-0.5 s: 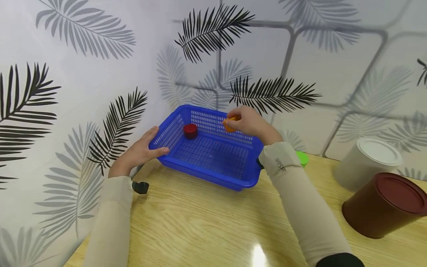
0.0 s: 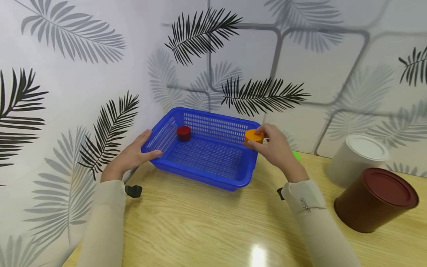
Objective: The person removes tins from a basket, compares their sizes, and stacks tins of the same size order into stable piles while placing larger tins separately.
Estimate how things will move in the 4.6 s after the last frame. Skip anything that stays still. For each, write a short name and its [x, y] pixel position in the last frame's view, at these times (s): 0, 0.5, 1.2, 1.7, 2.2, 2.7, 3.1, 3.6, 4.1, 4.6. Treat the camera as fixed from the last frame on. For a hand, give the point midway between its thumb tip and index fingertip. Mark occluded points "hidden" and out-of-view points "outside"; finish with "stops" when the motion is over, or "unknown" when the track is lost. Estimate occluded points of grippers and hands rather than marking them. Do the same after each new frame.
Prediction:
small orange tin: [254, 138] [293, 143] [293, 150] stops
small red tin: [183, 133] [183, 133] [183, 133] [183, 133] [183, 133] [183, 133] [183, 133] [183, 133] [189, 136] [187, 142]
right hand: [250, 138] [287, 144] [288, 151] [288, 142] [248, 127] [211, 122] [209, 131] [194, 134] [192, 138] [190, 144]

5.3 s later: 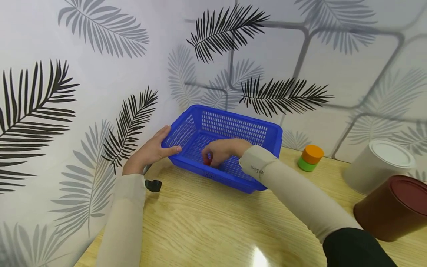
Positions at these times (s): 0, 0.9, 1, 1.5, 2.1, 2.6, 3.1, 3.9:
small red tin: [209, 156] [230, 163] [236, 165] [260, 170] [272, 176] [284, 181] [313, 158] [321, 145]
right hand: [211, 164] [228, 161] [232, 163] [250, 167] [260, 173] [272, 178] [300, 156] [310, 142]

